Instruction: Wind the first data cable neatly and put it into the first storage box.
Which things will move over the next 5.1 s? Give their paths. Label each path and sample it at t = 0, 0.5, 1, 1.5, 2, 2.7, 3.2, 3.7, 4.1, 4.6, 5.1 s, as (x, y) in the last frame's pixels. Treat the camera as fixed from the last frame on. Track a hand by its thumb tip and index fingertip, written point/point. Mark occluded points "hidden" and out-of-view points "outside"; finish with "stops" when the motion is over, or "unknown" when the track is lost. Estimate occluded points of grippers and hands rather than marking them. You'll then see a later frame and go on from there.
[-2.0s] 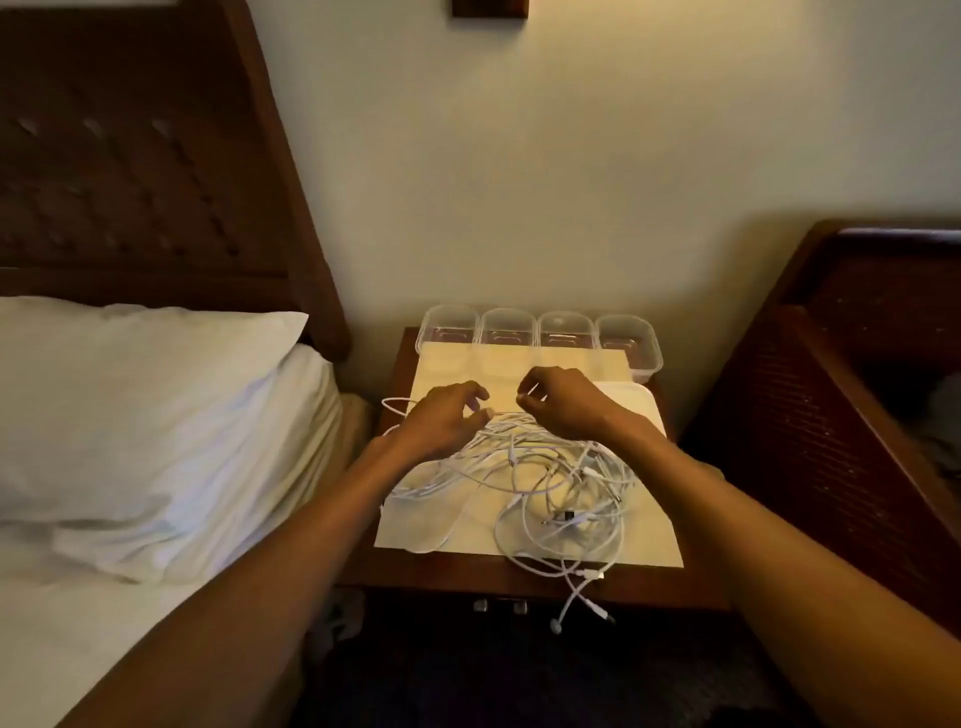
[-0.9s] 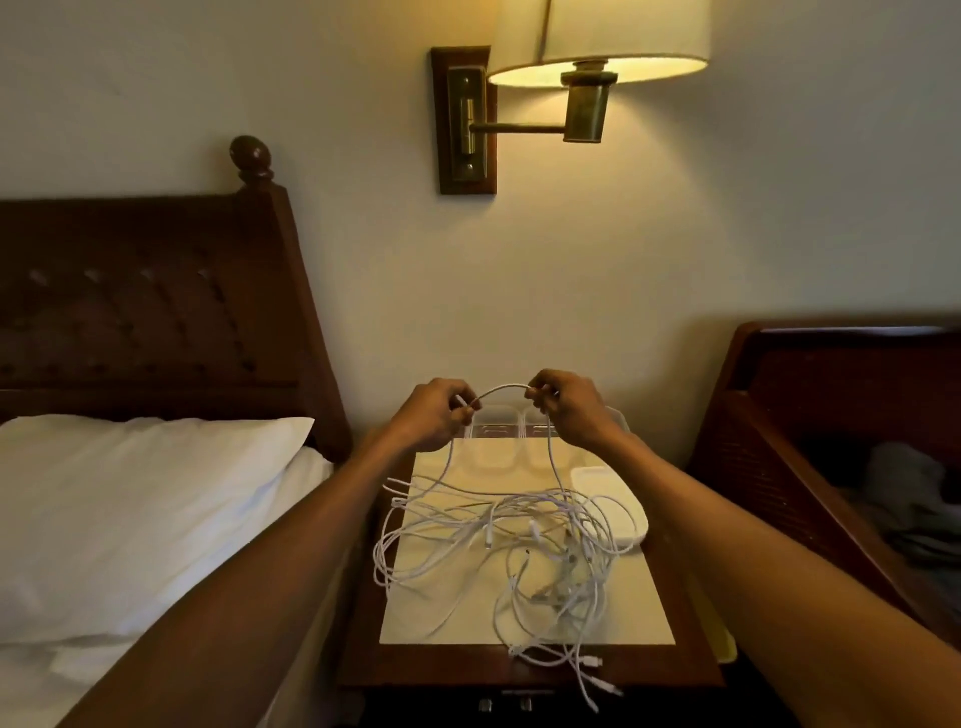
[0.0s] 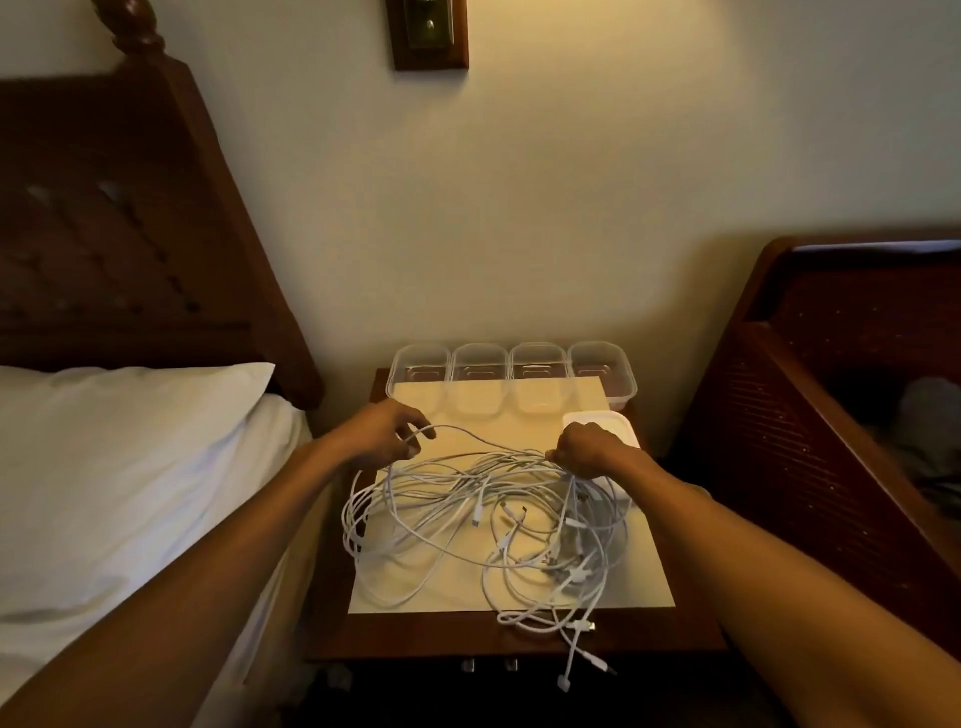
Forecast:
white data cable: (473, 437) (496, 442) (499, 360) (526, 431) (514, 442) (499, 245) (457, 45) (482, 13) (445, 56) outside outside
left hand: (421, 453)/(438, 439) (453, 449)/(454, 454) (469, 384)/(466, 374) (507, 423)/(507, 406) (490, 443)/(491, 444) (482, 331)/(466, 304) (418, 51)/(425, 78) (491, 61)/(492, 84) (455, 200)/(464, 200) outside (468, 8)/outside
right hand: (547, 452)/(566, 461) (543, 442)/(551, 444) (526, 355)/(524, 362) (543, 419)/(538, 422) (538, 429)/(548, 441) (521, 228)/(513, 222) (559, 93)/(544, 145) outside outside/(652, 40) outside outside

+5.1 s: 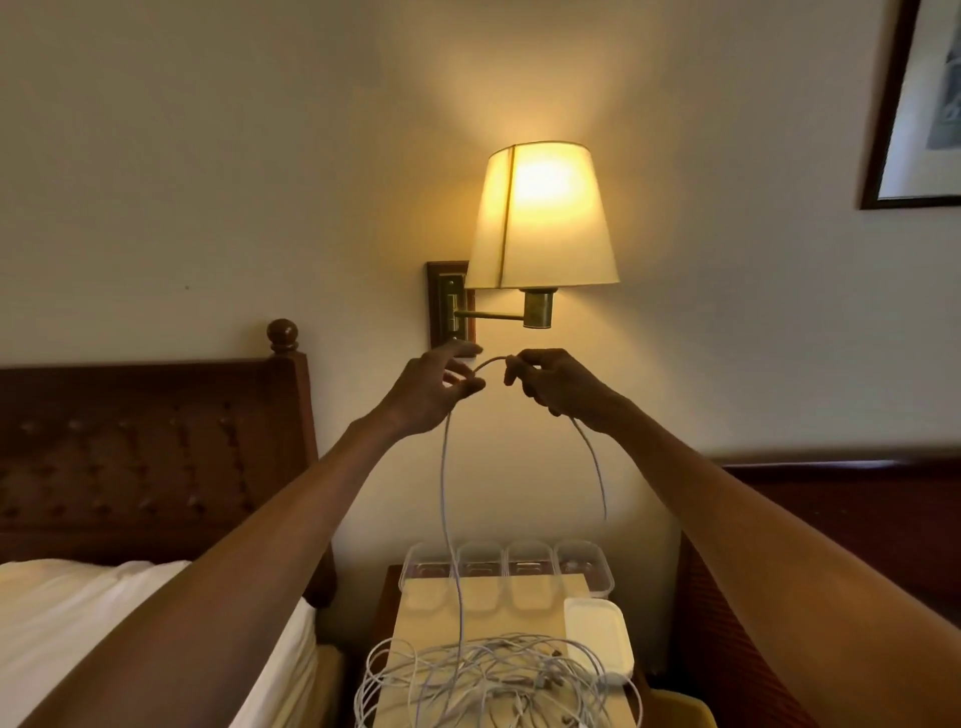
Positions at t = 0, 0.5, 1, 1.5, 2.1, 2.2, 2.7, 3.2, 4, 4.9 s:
white data cable: (490, 360) (440, 349) (462, 364) (487, 441) (450, 432) (442, 416) (497, 361) (497, 372) (514, 410) (534, 397)
left hand: (481, 382)/(481, 353) (398, 353)/(401, 362) (447, 368)/(460, 375) (477, 455)/(485, 471) (512, 413)/(513, 420) (511, 395)/(509, 398) (497, 350)/(500, 343) (459, 400)/(476, 413) (502, 382)/(498, 385) (507, 427)/(510, 458)
right hand: (512, 360)/(506, 379) (521, 375)/(528, 407) (504, 361)/(506, 393) (515, 345)/(493, 358) (509, 394)/(496, 401) (502, 398)/(482, 405) (510, 354)/(461, 394) (521, 343)/(486, 341) (512, 409)/(496, 424) (554, 338)/(520, 335)

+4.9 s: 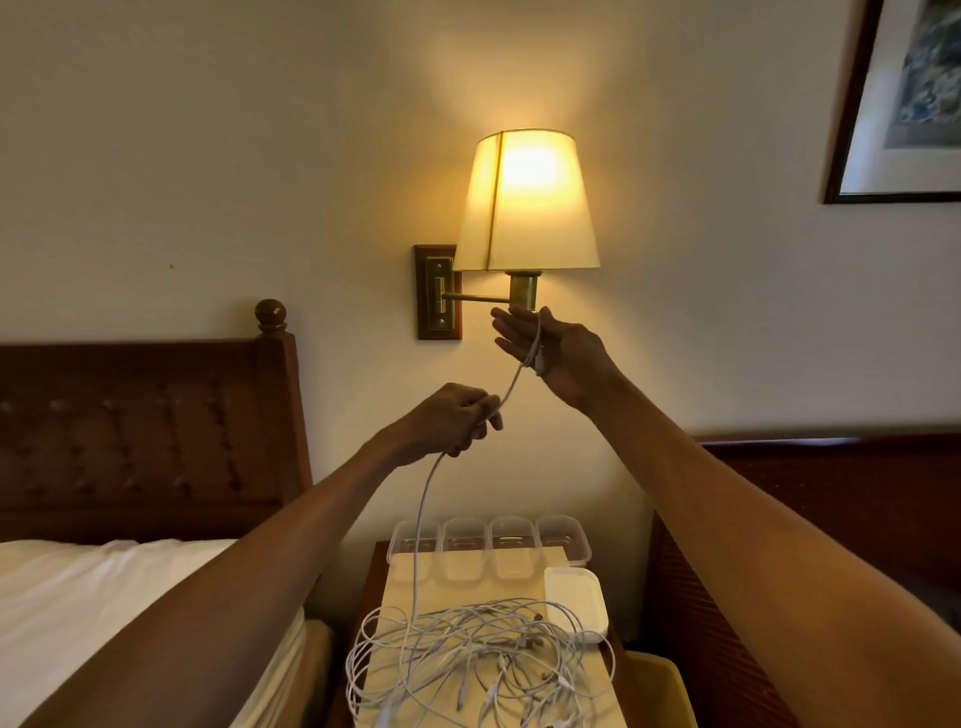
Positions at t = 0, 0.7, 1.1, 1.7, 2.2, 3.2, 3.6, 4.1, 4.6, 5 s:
white data cable: (520, 371) (507, 406) (506, 361) (520, 398) (500, 417) (515, 397) (518, 397) (525, 394) stops
left hand: (494, 398)/(497, 427) (479, 358)/(478, 353) (453, 377)/(465, 389) (505, 391)/(506, 406) (472, 363)/(482, 362) (493, 366)/(498, 362) (500, 377)/(507, 378) (507, 386)/(510, 384) (530, 403)/(507, 364) (530, 413)/(544, 397)
right hand: (539, 315)/(507, 313) (498, 371)/(466, 408) (516, 331)/(480, 337) (518, 357)/(498, 394) (502, 375)/(495, 408) (526, 348)/(531, 387) (528, 350)/(530, 387) (536, 351)/(521, 384) (537, 357)/(515, 381) (532, 362)/(507, 385)

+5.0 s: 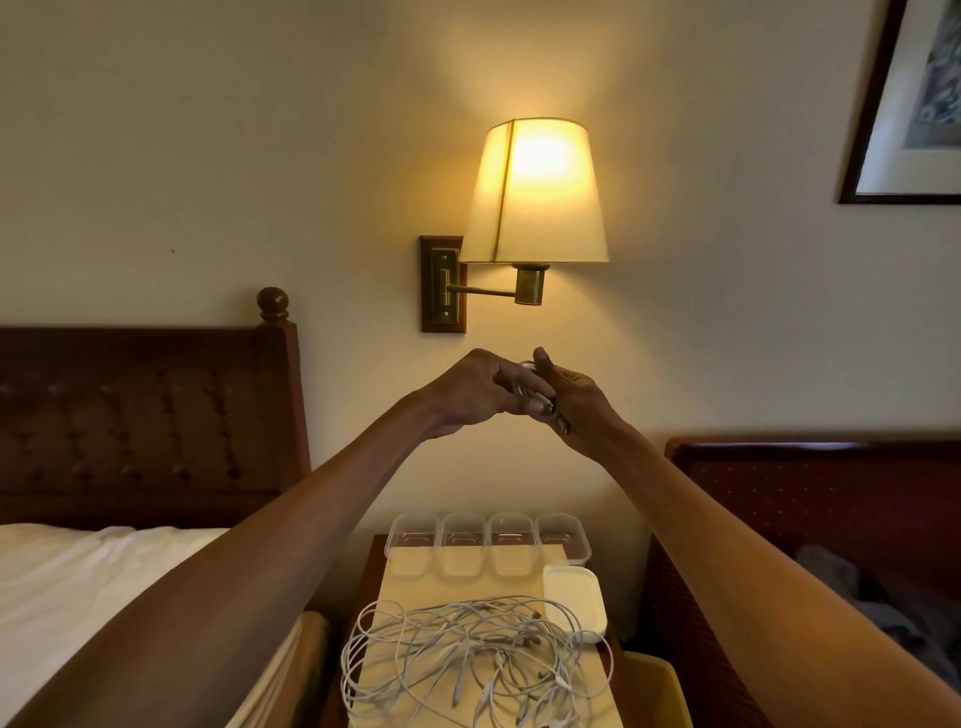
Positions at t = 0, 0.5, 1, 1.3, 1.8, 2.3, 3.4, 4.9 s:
white data cable: (538, 390) (513, 381) (526, 393) (499, 387) (491, 397) (480, 421) (452, 448) (404, 549)
left hand: (536, 408)/(551, 392) (513, 343)/(517, 336) (519, 366)/(533, 363) (476, 361)/(477, 357) (469, 412)/(481, 408) (456, 423)/(463, 412) (399, 420)/(408, 425) (388, 541)/(393, 535)
right hand: (539, 357)/(513, 379) (525, 357)/(511, 383) (536, 383)/(520, 396) (519, 353)/(508, 373) (507, 363)/(496, 378) (505, 406)/(501, 409) (473, 446)/(463, 447) (410, 538)/(404, 537)

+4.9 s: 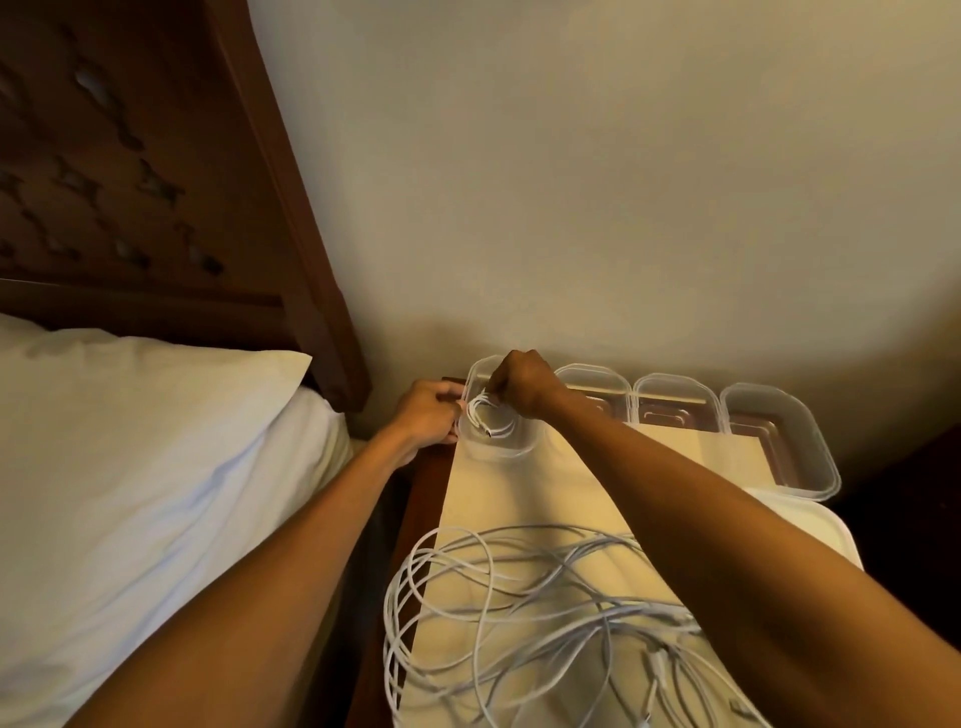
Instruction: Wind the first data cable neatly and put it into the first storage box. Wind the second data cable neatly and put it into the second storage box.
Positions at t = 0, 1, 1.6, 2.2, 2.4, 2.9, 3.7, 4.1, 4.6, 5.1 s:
white data cable: (490, 416) (489, 433) (498, 442) stops
white data cable: hidden hidden hidden (621, 624) (679, 556) (911, 149) hidden hidden hidden hidden
left hand: (463, 402)/(472, 391) (455, 419)/(463, 414) (460, 406)/(463, 394) (625, 669)/(606, 649) (679, 571)/(668, 584) outside/(891, 123) outside unknown
right hand: (499, 396)/(488, 391) (487, 444)/(477, 403) (521, 400)/(516, 393) (653, 661)/(619, 596) (690, 616)/(676, 601) (863, 480)/(820, 494) unknown

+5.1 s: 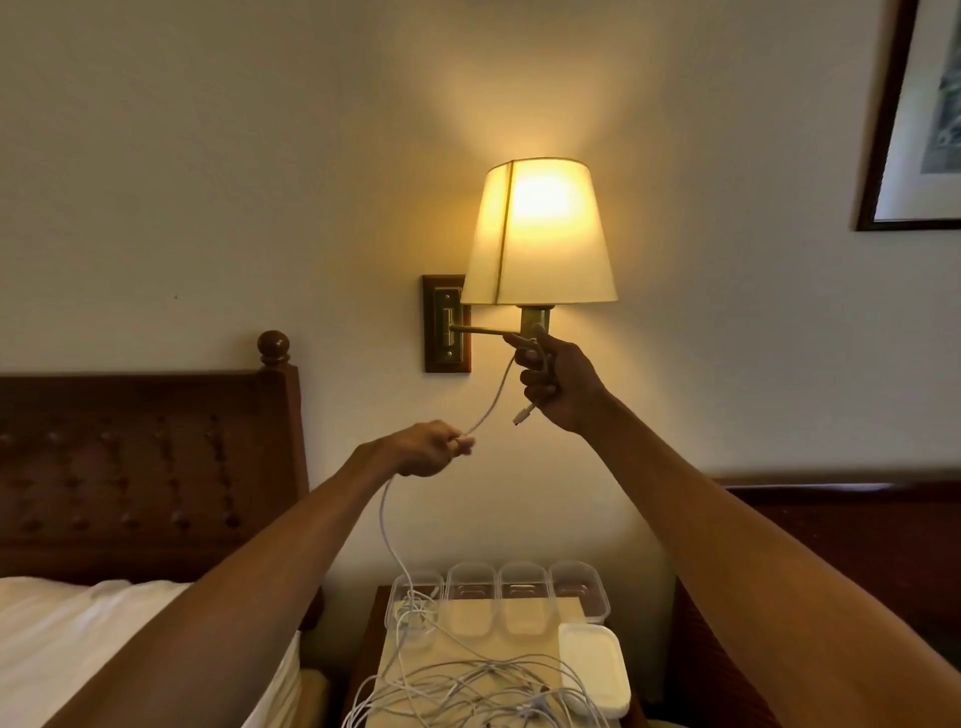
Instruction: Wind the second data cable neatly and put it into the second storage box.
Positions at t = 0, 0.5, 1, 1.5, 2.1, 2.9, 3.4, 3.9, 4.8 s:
white data cable: (483, 417) (489, 442) (425, 438) (471, 409) (490, 415) (507, 443) (500, 423) (509, 350) (525, 400)
left hand: (471, 439)/(469, 454) (455, 455)/(470, 454) (500, 440)/(512, 450) (468, 405)/(465, 404) (464, 397)/(472, 421) (495, 461)/(499, 468) (479, 400)/(478, 397) (480, 394)/(488, 411) (512, 385)/(513, 384)
right hand: (534, 334)/(504, 343) (557, 354)/(522, 360) (495, 397)/(486, 417) (490, 419)/(465, 450) (502, 381)/(473, 391) (511, 380)/(500, 386) (505, 396)/(475, 436) (528, 310)/(501, 311) (517, 393)/(516, 407)

